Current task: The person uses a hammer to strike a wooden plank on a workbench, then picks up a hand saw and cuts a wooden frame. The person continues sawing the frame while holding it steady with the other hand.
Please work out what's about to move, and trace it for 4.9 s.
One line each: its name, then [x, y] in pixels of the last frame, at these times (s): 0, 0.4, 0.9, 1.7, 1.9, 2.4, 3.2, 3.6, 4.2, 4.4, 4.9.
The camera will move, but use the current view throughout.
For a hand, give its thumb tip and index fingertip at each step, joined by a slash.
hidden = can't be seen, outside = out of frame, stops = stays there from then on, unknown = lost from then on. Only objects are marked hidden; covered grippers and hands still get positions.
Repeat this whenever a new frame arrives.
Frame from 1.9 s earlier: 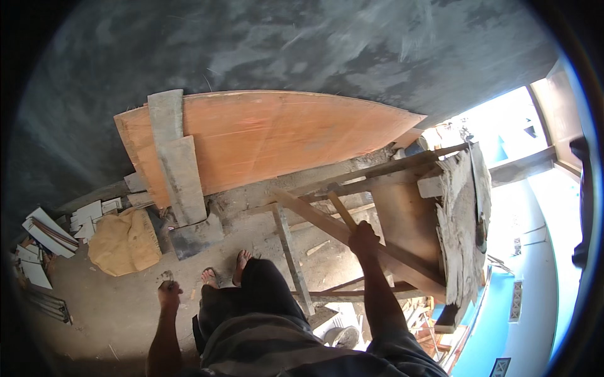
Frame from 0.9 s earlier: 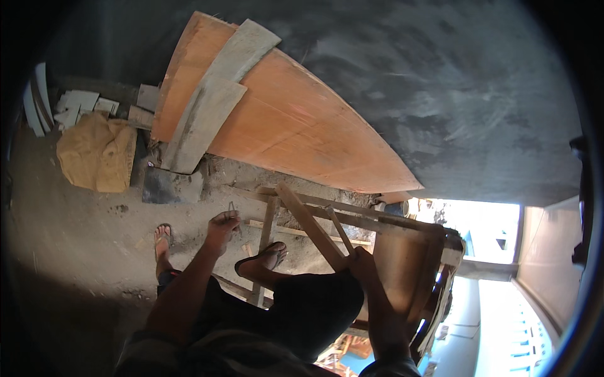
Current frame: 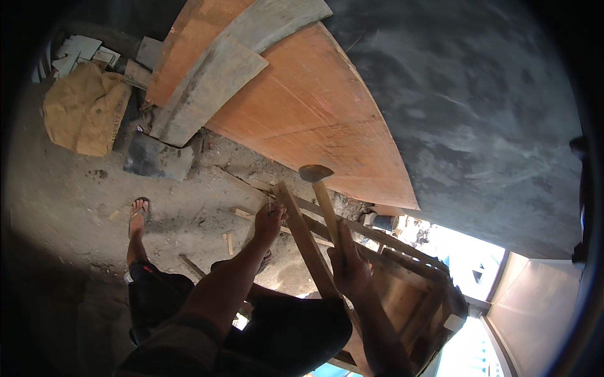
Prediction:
hammer with wooden handle: [327, 211] [320, 173] [299, 212] [293, 215] [304, 214] [295, 165] [316, 178] [303, 215] [310, 220] [301, 195] [306, 220]
bunch of metal nails: [272, 204] [283, 208] [289, 213] [286, 213] [288, 208] [303, 226] [330, 257] [331, 264] stops
left hand: [281, 204]/[284, 209] [290, 210]/[290, 213] [293, 213]/[291, 212] [293, 210]/[291, 213] [293, 207]/[290, 207] [237, 230]/[234, 227] [332, 273]/[335, 261] [328, 275]/[333, 267] [329, 272]/[331, 266] stops
right hand: [331, 254]/[345, 220] [329, 230]/[342, 193] [313, 246]/[307, 214] [312, 248]/[306, 218] [317, 242]/[310, 216] [303, 212]/[304, 175] [329, 223]/[336, 188] [317, 237]/[311, 207] [321, 241]/[327, 236] [325, 226]/[333, 220] [326, 238]/[327, 228]

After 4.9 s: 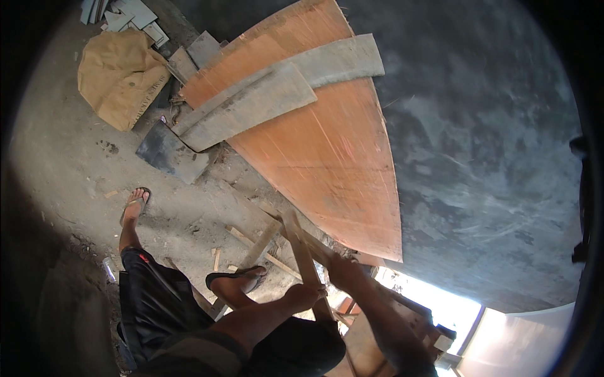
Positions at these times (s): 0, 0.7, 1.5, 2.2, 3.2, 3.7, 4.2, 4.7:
hammer with wooden handle: [315, 245] [316, 246] [321, 241] [321, 252] [516, 123] [332, 252] [307, 284] [57, 322]
bunch of metal nails: [322, 289] [323, 287] hidden hidden [319, 287] [317, 287] [115, 201] hidden
left hand: [321, 296]/[325, 292] [323, 297]/[324, 292] [322, 297]/[323, 292] [322, 291]/[320, 286] [321, 295]/[321, 288] [318, 291]/[316, 288] [119, 203]/[117, 199] [113, 224]/[108, 222]
right hand: [331, 264]/[333, 255] [324, 260]/[327, 253] [326, 255]/[330, 243] [330, 275]/[337, 271] [442, 181]/[435, 187] [339, 287]/[344, 280] [309, 315]/[320, 307] [127, 328]/[165, 297]

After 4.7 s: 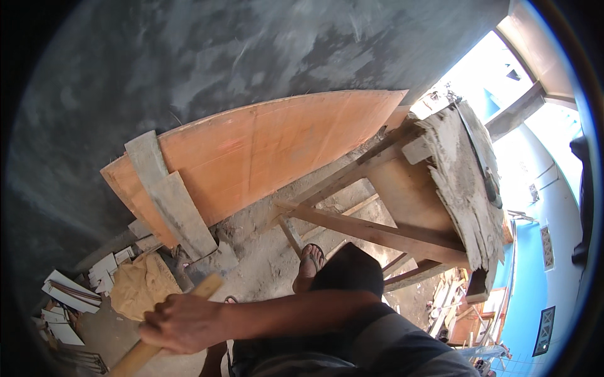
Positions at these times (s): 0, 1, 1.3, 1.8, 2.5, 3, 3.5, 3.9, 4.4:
hammer with wooden handle: [143, 351] [296, 233] [177, 294] [291, 244] [296, 235] [282, 248] [135, 355] [267, 229] [308, 223]
bunch of metal nails: hidden hidden hidden hidden hidden hidden hidden [195, 358] [189, 343]
left hand: [222, 334]/[221, 336] [207, 353]/[209, 359] [207, 344]/[207, 351] [205, 354]/[207, 360] [207, 363]/[209, 370] [211, 338]/[214, 344] [202, 319]/[204, 323] [198, 355]/[199, 362] [191, 338]/[192, 345]
right hand: [171, 347]/[163, 329] [299, 259]/[303, 251] [203, 305]/[206, 299] [302, 264]/[305, 260] [308, 251]/[309, 250] [282, 258]/[282, 250] [168, 347]/[163, 327] [276, 246]/[279, 246] [319, 234]/[322, 234]

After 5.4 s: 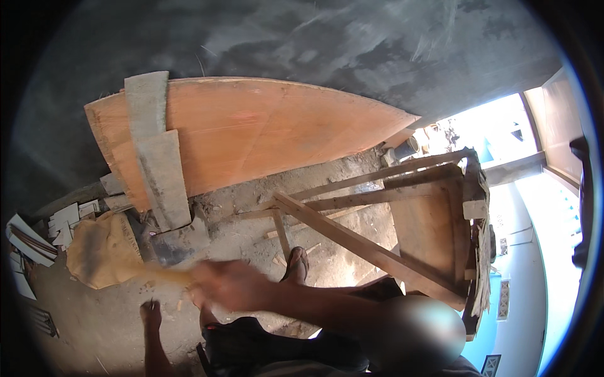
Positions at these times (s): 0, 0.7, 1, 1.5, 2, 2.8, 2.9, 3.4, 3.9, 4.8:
hammer with wooden handle: [160, 273] [127, 298] [305, 242] [135, 346] [155, 271] [194, 334] [290, 245] [304, 231] [266, 288] [294, 284]
bunch of metal nails: [152, 303] hidden hidden hidden hidden hidden hidden hidden [223, 228] hidden
left hand: [156, 301]/[154, 308] [176, 293]/[174, 300] [161, 309]/[159, 314] [176, 296]/[172, 299] [160, 305]/[157, 311] [145, 309]/[144, 317] [136, 320]/[136, 329] [121, 307]/[119, 316] [236, 236]/[229, 216] [507, 243]/[501, 228]
right hand: [202, 296]/[201, 284] [174, 314]/[175, 300] [301, 251]/[307, 250] [171, 351]/[154, 322] [201, 296]/[199, 286] [243, 321]/[232, 297] [292, 256]/[299, 254] [307, 247]/[317, 252] [269, 310]/[271, 320] [284, 305]/[275, 304]

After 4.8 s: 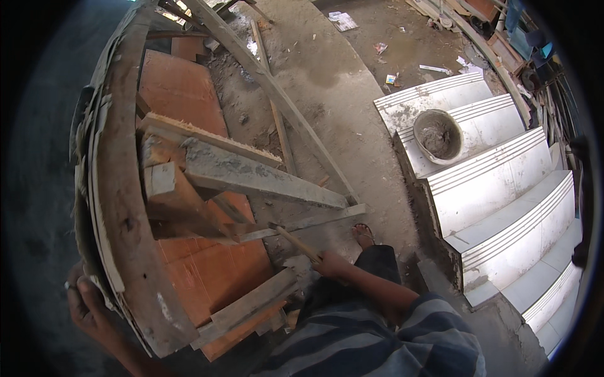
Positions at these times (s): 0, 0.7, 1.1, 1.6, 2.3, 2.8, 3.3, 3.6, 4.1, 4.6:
hammer with wooden handle: [299, 245] [309, 239] [331, 253] [364, 259] [309, 198] [319, 219] [165, 250] [166, 230] [136, 266] [191, 244]
bunch of metal nails: hidden hidden hidden [91, 255] [125, 341] [118, 302] [115, 289] [108, 291] [112, 288] [109, 283]
left hand: [77, 283]/[80, 269] [79, 287]/[72, 273] [92, 274]/[83, 259] [102, 261]/[99, 250] [128, 342]/[128, 336] [115, 299]/[111, 293] [110, 285]/[112, 284] [102, 287]/[106, 287] [108, 283]/[111, 285] [108, 279]/[108, 278]
right hand: [313, 267]/[320, 264] [318, 258]/[324, 258] [343, 278]/[351, 274] [362, 284]/[372, 282] [329, 227]/[329, 202] [335, 264]/[341, 230] [199, 295]/[213, 276] [193, 282]/[203, 260] [166, 307]/[172, 285] [217, 286]/[231, 277]

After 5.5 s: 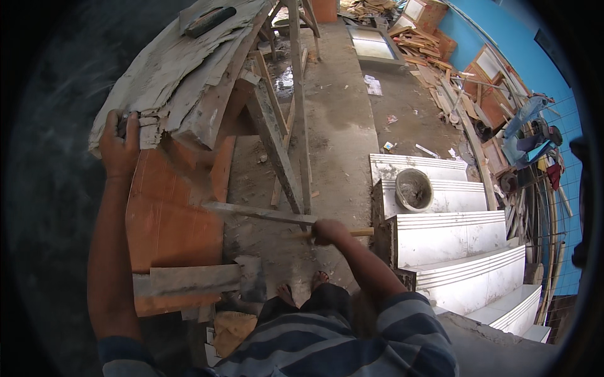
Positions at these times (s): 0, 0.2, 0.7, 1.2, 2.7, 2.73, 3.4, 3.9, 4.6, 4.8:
hammer with wooden handle: [316, 234] [302, 219] [337, 288] [327, 313] [208, 272] [200, 281] [202, 261] [208, 216] [231, 240] [262, 274]
bunch of metal nails: [123, 123] [122, 124] [128, 120] [116, 188] hidden hidden hidden hidden hidden hidden
left hand: [133, 113]/[127, 118] [134, 115]/[127, 120] [140, 112]/[132, 112] [121, 183]/[124, 189] [233, 338]/[236, 342] [238, 342]/[239, 346] [278, 371]/[278, 372] [262, 376]/outside [221, 356]/[223, 360] [197, 331]/[197, 334]
right hand: [318, 241]/[319, 236] [309, 234]/[313, 228] [330, 299]/[337, 294] [315, 323]/[324, 324] [219, 274]/[226, 272] [212, 285]/[216, 281] [212, 264]/[219, 258] [211, 223]/[226, 220] [233, 248]/[251, 257] [264, 283]/[277, 282]

